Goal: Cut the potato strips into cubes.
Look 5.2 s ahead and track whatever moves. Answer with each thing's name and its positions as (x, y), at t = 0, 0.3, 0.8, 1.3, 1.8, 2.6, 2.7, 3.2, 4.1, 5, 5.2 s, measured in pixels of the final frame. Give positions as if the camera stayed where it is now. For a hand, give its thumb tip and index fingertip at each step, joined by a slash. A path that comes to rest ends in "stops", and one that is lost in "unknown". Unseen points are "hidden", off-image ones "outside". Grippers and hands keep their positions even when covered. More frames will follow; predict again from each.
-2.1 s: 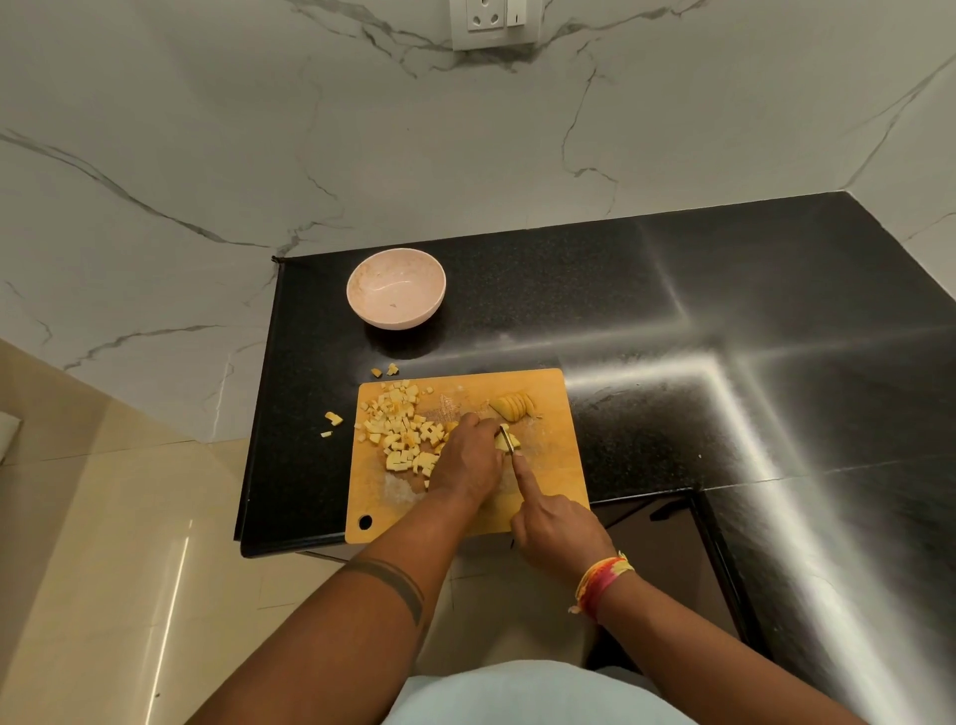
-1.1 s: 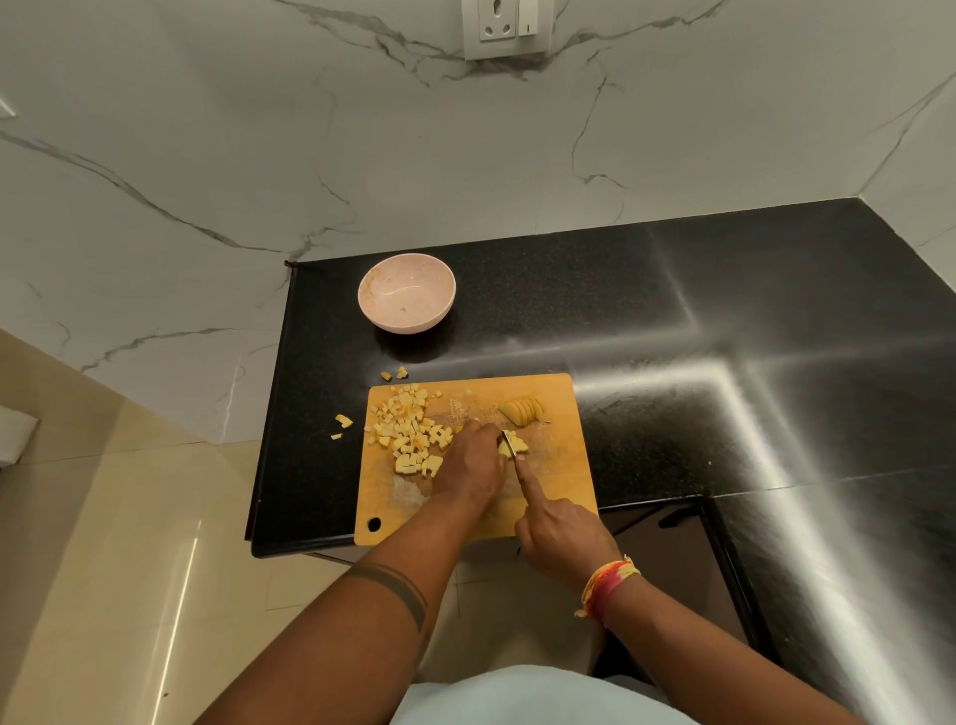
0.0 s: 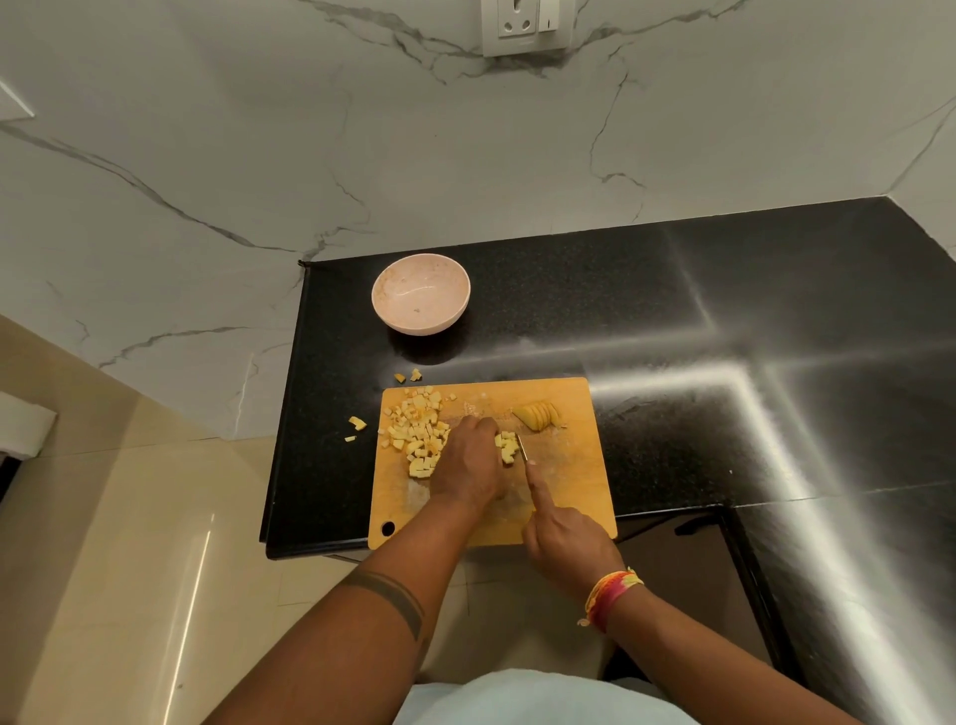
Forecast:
yellow-handled knife: (530, 468) (502, 446) (554, 443) (558, 438) (552, 442) (554, 440) (554, 443) (563, 484) (544, 468) (557, 506) (559, 499)
bunch of potato strips: (506, 447) (486, 440) hidden hidden hidden hidden hidden hidden hidden hidden hidden
small stack of potato slices: (524, 417) (524, 417) (528, 417) (531, 416) (525, 413) (519, 417) (519, 419) (532, 455) stops
left hand: (492, 445)/(493, 427) (472, 433)/(469, 416) (531, 414)/(529, 396) (532, 414)/(526, 401) (527, 415)/(520, 400) (509, 423)/(515, 402) (508, 425)/(516, 403) (528, 462)/(535, 434) (525, 461)/(526, 436) stops
right hand: (530, 519)/(534, 454) (505, 495)/(508, 433) (556, 482)/(560, 425) (562, 479)/(564, 420) (557, 486)/(558, 427) (561, 485)/(562, 425) (561, 489)/(562, 428) (567, 527)/(573, 465) (545, 509)/(550, 452) (562, 564)/(571, 495) (560, 550)/(568, 482)

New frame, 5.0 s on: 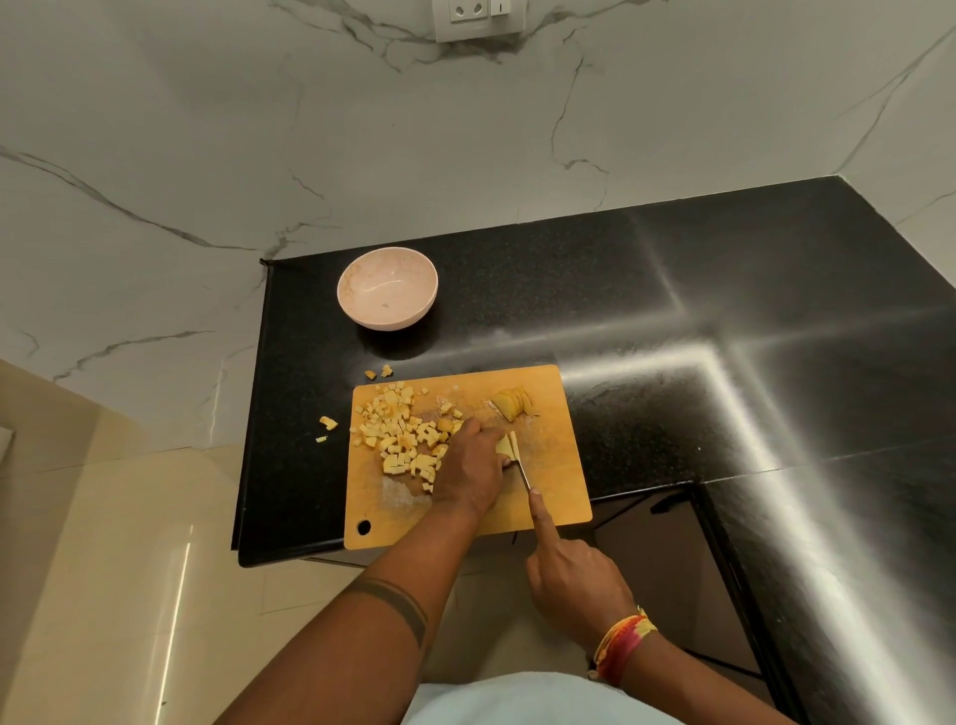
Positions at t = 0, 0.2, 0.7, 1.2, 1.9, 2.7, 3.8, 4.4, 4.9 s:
yellow-handled knife: (532, 493) (533, 487) (511, 454) (526, 494) (511, 468) (539, 462) (524, 459) (532, 488) (511, 450)
right hand: (539, 550)/(544, 481) (536, 536)/(542, 468) (511, 497)/(516, 440) (535, 551)/(537, 481) (515, 519)/(519, 457) (543, 510)/(546, 448) (528, 510)/(530, 445) (543, 547)/(543, 475) (515, 497)/(517, 438)

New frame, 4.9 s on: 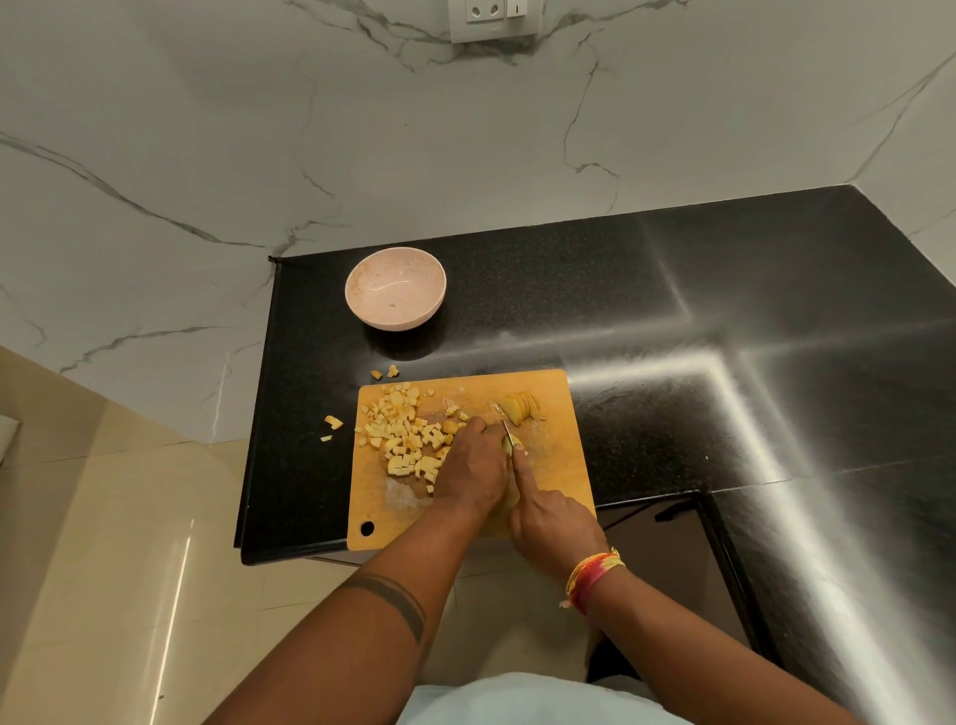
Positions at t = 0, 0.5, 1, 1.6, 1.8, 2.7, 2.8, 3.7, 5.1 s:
yellow-handled knife: (517, 454) (531, 495) (508, 459) (548, 479) (531, 478) (542, 448) (545, 448) (549, 475) (530, 489)
small stack of potato slices: (511, 410) (511, 410) (511, 410) (511, 410) (511, 410) (517, 409) (519, 413) (518, 451) (510, 456)
left hand: (504, 443)/(503, 429) (507, 449)/(502, 429) (499, 443)/(497, 433) (496, 449)/(496, 433) (502, 453)/(498, 427) (516, 411)/(509, 389) (510, 409)/(507, 390) (526, 461)/(529, 435) (511, 463)/(508, 439)
right hand: (520, 502)/(523, 442) (541, 558)/(544, 484) (512, 503)/(517, 446) (551, 538)/(559, 469) (533, 538)/(542, 467) (547, 495)/(552, 434) (550, 495)/(554, 434) (557, 520)/(558, 458) (535, 554)/(541, 482)

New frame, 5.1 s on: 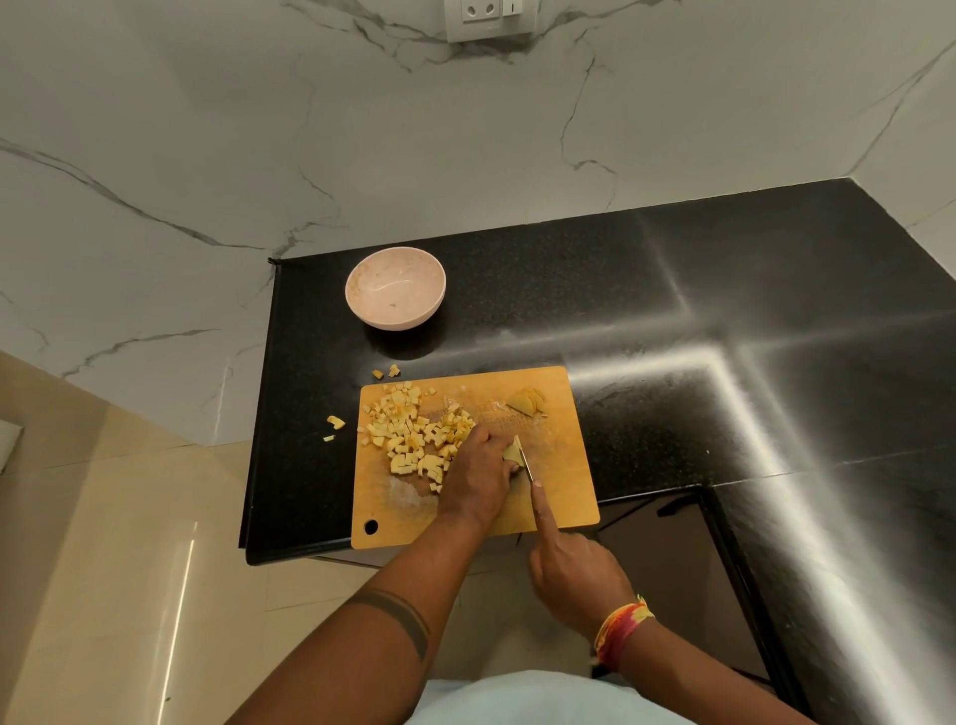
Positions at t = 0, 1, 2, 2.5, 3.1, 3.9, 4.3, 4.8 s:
yellow-handled knife: (533, 486) (522, 461) (516, 459) (533, 492) (518, 473) (556, 469) (541, 470) (527, 454)
left hand: (513, 460)/(510, 436) (503, 456)/(508, 434) (498, 454)/(508, 440) (503, 456)/(502, 441) (497, 454)/(500, 448) (532, 443)/(529, 427) (515, 451)/(510, 425) (507, 446)/(510, 431)
right hand: (539, 550)/(544, 478) (523, 516)/(529, 454) (519, 509)/(523, 449) (542, 557)/(546, 484) (522, 526)/(524, 462) (563, 516)/(563, 456) (547, 518)/(549, 456) (533, 500)/(532, 439)

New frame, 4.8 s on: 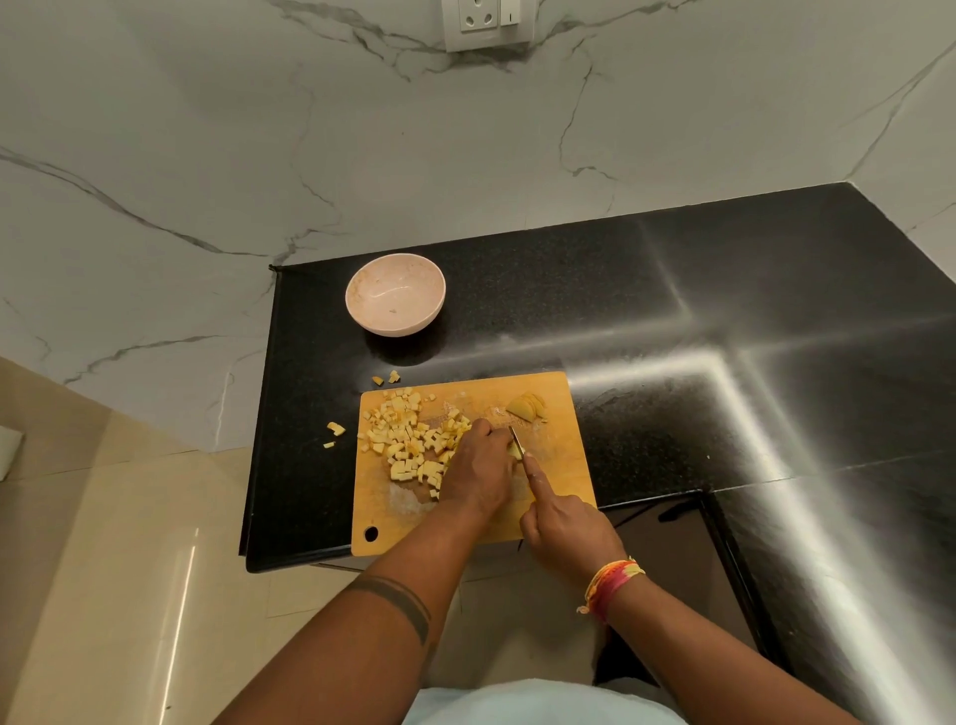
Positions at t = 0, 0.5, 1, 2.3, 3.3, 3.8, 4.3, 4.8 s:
yellow-handled knife: (527, 460) (542, 502) (518, 456) (532, 498) (546, 475) (517, 493) (542, 455) (562, 445)
small stack of potato slices: (515, 450) (517, 451) (514, 450) (513, 453) (477, 441) (478, 444) hidden hidden
left hand: (507, 452)/(511, 437) (512, 453)/(508, 434) (505, 445)/(508, 434) (500, 450)/(501, 435) (481, 459)/(487, 454) (475, 463)/(482, 460) (490, 425)/(498, 417) (534, 405)/(526, 388)
right hand: (533, 506)/(532, 445) (554, 568)/(556, 493) (521, 505)/(526, 447) (540, 560)/(543, 486) (547, 530)/(556, 466) (492, 549)/(515, 487) (545, 511)/(552, 445) (570, 486)/(570, 431)

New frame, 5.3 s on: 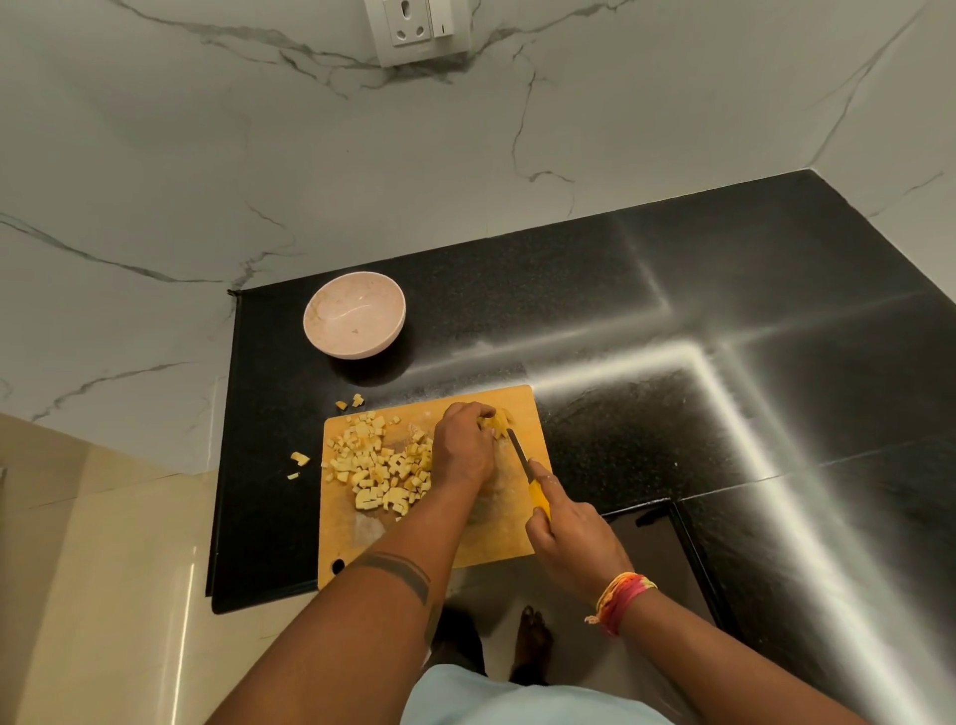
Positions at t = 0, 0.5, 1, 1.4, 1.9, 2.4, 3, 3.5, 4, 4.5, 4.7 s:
yellow-handled knife: (529, 471) (527, 499) (506, 494) (504, 490) (503, 491) (517, 519) (504, 504) (499, 498) (540, 493) (530, 487) (521, 494)
small stack of potato slices: (491, 423) (492, 467) (490, 475) (491, 474) (490, 474) (493, 472) (492, 469) (493, 470) (494, 469) (501, 460) (498, 463)
left hand: (488, 428)/(491, 409) (495, 477)/(490, 448) (485, 481)/(484, 458) (489, 478)/(486, 458) (487, 476)/(487, 458) (488, 476)/(484, 458) (484, 478)/(485, 461) (479, 476)/(483, 463) (504, 477)/(484, 452) (492, 470)/(497, 438) (495, 474)/(493, 439)
right hand: (538, 512)/(533, 456) (535, 542)/(532, 477) (517, 545)/(516, 479) (514, 541)/(513, 475) (514, 550)/(515, 483) (524, 584)/(526, 508) (515, 564)/(515, 493) (511, 557)/(509, 488) (546, 545)/(549, 478) (536, 533)/(534, 470) (531, 544)/(528, 478)

